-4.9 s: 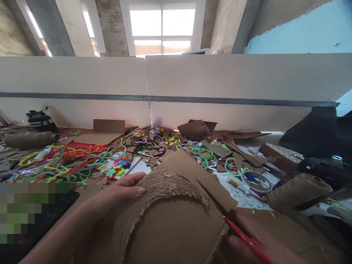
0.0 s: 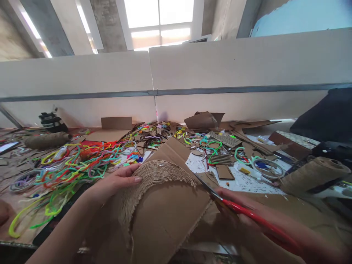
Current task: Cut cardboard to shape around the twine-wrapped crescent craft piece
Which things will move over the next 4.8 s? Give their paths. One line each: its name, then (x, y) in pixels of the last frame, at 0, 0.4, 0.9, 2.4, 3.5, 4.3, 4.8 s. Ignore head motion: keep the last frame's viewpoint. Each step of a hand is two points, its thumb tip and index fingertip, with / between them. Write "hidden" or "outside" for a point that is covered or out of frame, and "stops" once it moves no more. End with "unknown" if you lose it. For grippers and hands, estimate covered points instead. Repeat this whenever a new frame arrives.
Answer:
cardboard sheet with twine crescent: (157, 198) (162, 198) (165, 198) (168, 219) (171, 226) (164, 227) (164, 232)
red-handled scissors: (228, 203) (230, 208) (233, 211) (229, 219) (226, 218) (224, 218) (215, 213)
left hand: (141, 179)/(147, 167) (143, 181)/(149, 168) (143, 184)/(151, 170) (154, 201)/(163, 184) (159, 210)/(168, 193) (157, 210)/(167, 197) (159, 214)/(170, 198)
right hand: (238, 216)/(210, 191) (237, 222)/(210, 202) (240, 229)/(212, 218) (233, 234)/(207, 207) (225, 238)/(208, 222) (220, 225)/(204, 209) (215, 225)/(205, 219)

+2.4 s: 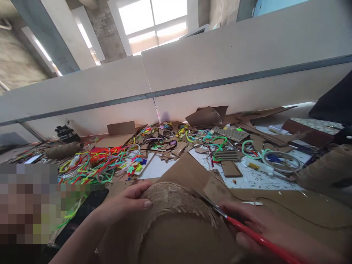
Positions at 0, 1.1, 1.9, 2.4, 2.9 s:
cardboard sheet with twine crescent: (168, 220) (171, 228) (163, 229) stops
red-handled scissors: (231, 220) (227, 218) (227, 218) (216, 213) hidden
left hand: (153, 203)/(163, 186) (157, 212)/(168, 194) (155, 212)/(166, 198) (157, 216)/(170, 199) (159, 221)/(170, 206)
right hand: (233, 236)/(209, 207) (225, 240)/(211, 222) (221, 226)/(207, 209) (214, 226)/(207, 220) unknown

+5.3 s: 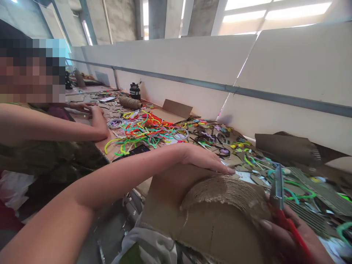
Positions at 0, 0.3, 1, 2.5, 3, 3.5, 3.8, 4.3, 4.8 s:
cardboard sheet with twine crescent: (206, 213) (203, 211) (214, 197) (210, 187) (210, 186) (210, 191) (210, 195) (210, 199) (208, 204)
red-handled scissors: hidden (281, 214) (300, 213) (273, 226) (283, 228) (281, 231) (280, 232) (278, 233) (276, 235)
left hand: (236, 174)/(226, 179) (239, 183)/(225, 184) (221, 174)/(218, 173) (212, 164)/(213, 162) (212, 166)/(212, 164) (213, 170)/(212, 169) (216, 176)/(215, 175) (218, 179)/(214, 176) (223, 189)/(214, 184)

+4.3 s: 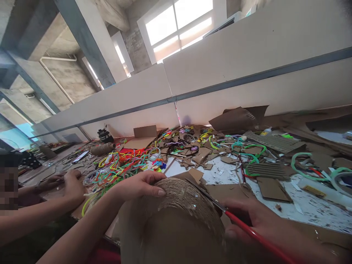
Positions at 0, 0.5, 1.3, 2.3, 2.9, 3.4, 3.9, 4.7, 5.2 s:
cardboard sheet with twine crescent: (169, 218) (167, 225) (164, 231) (164, 232) (179, 238) (182, 226) (180, 229) (187, 229) (185, 212)
red-handled scissors: (229, 215) (230, 217) (230, 224) hidden (229, 207) (236, 202) (241, 204) (244, 204) (243, 195)
left hand: (167, 195)/(172, 190) (172, 202)/(175, 197) (175, 210)/(174, 206) (175, 210)/(173, 203) (195, 213)/(188, 204) (171, 194)/(175, 180) (176, 182)/(179, 178) (175, 175)/(168, 181) (133, 175)/(130, 165)
right hand: (218, 236)/(209, 223) (219, 233)/(217, 231) (222, 244)/(222, 246) unknown

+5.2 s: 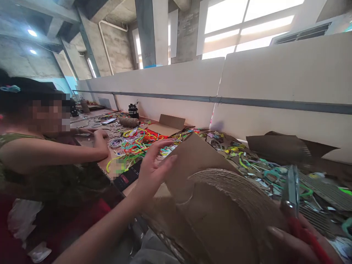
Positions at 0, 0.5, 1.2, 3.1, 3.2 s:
cardboard sheet with twine crescent: (209, 208) (213, 194) (203, 187) (195, 159) (196, 160)
red-handled scissors: (285, 222) (292, 213) (276, 209) (243, 206) (242, 206)
left hand: (176, 155)/(174, 145) (171, 175)/(173, 172) (167, 165)/(174, 168) (195, 196)/(197, 194) (194, 196)/(196, 193)

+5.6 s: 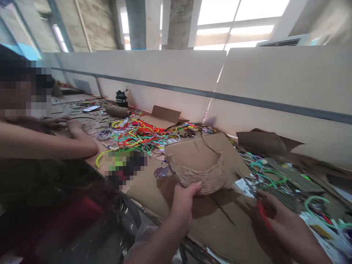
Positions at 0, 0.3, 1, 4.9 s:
cardboard sheet with twine crescent: (201, 161) (195, 162) (197, 186) (197, 186)
red-handled scissors: hidden (264, 210) (262, 202) hidden
left hand: (202, 182)/(195, 170) (195, 179)/(190, 170) (224, 243)/(210, 252) (122, 219)/(122, 214)

